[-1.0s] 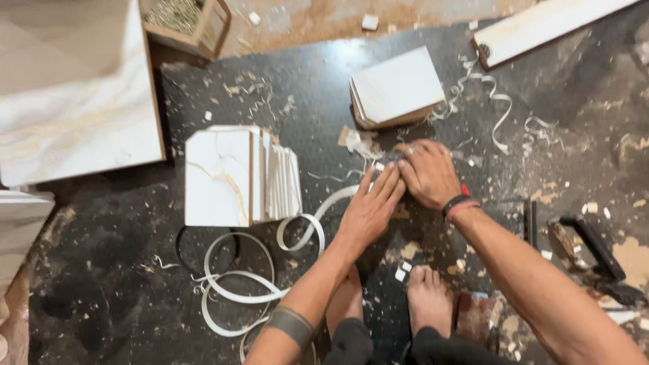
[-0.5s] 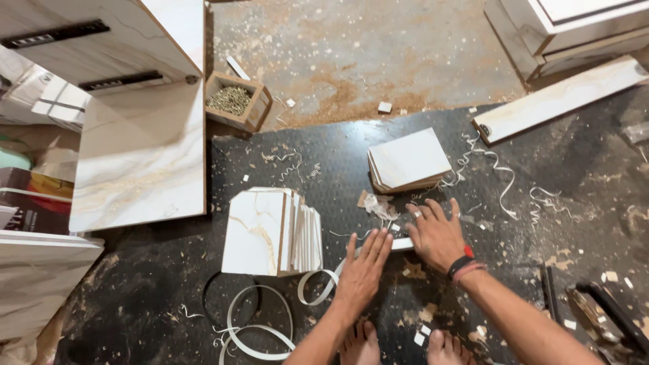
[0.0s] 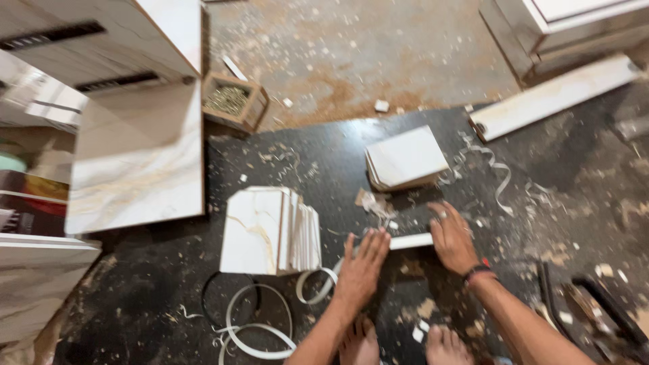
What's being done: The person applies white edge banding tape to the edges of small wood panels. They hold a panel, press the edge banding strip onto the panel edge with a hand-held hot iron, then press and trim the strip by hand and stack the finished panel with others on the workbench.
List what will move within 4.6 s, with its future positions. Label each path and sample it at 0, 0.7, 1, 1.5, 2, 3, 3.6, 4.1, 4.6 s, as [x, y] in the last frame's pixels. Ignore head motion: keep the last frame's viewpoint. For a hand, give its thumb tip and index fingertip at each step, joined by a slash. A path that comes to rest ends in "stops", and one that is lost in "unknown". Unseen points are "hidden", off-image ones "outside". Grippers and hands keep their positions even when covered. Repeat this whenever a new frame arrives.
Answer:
small white-edged wood panel: [402, 244] [409, 242] [410, 242] [387, 247] [400, 244] [406, 248] [404, 247] [407, 245] [412, 243]
black-handled electric iron: [588, 309] [588, 309] [588, 309] [588, 309] [588, 309] [588, 309] [588, 309] [591, 317] [549, 298]
small metal trimming blade: hidden [468, 229] [481, 223] hidden hidden [443, 241] [466, 219] stops
left hand: [366, 264]/[387, 234] [369, 263]/[384, 231] [369, 262]/[386, 230] [367, 267]/[380, 236] [381, 268]/[384, 232] [403, 257]/[396, 239] [395, 252]/[391, 239] [396, 251]/[391, 237] [402, 249]/[398, 236]
right hand: [429, 217]/[428, 199] [447, 226]/[447, 232] [437, 228]/[450, 233] [385, 220]/[394, 220] [424, 213]/[430, 218] [433, 251]/[431, 239] [461, 253]/[477, 225] [584, 275]/[597, 282] [554, 257]/[557, 270]

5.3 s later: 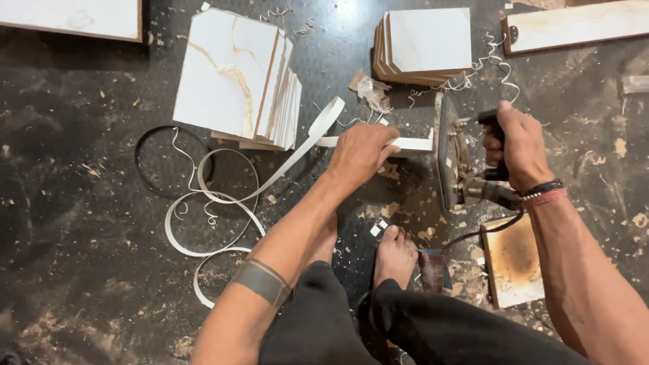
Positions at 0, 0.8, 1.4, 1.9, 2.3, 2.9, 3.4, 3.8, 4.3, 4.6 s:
small white-edged wood panel: [400, 146] [397, 143] [387, 144] [378, 145] [379, 144] [374, 147] [387, 148] [398, 148] [395, 152] [391, 154]
black-handled electric iron: [467, 154] [461, 148] [433, 146] [417, 144] [417, 143] [415, 145] [414, 148] [446, 146] [450, 170] [471, 200]
left hand: [399, 147]/[396, 136] [399, 145]/[394, 135] [391, 151]/[390, 131] [379, 136]/[373, 136] [379, 134]/[371, 136] [354, 162]/[349, 135] [368, 154]/[371, 140] [371, 153]/[376, 137] [370, 156]/[372, 142] [366, 163]/[367, 135]
right hand: [506, 102]/[493, 130] [498, 94]/[487, 121] [426, 99]/[452, 109] [413, 98]/[440, 107] [413, 97]/[439, 105] [412, 101]/[435, 106] [407, 110]/[430, 111] [463, 104]/[463, 113] [474, 136]/[473, 150] [482, 177]/[486, 182]

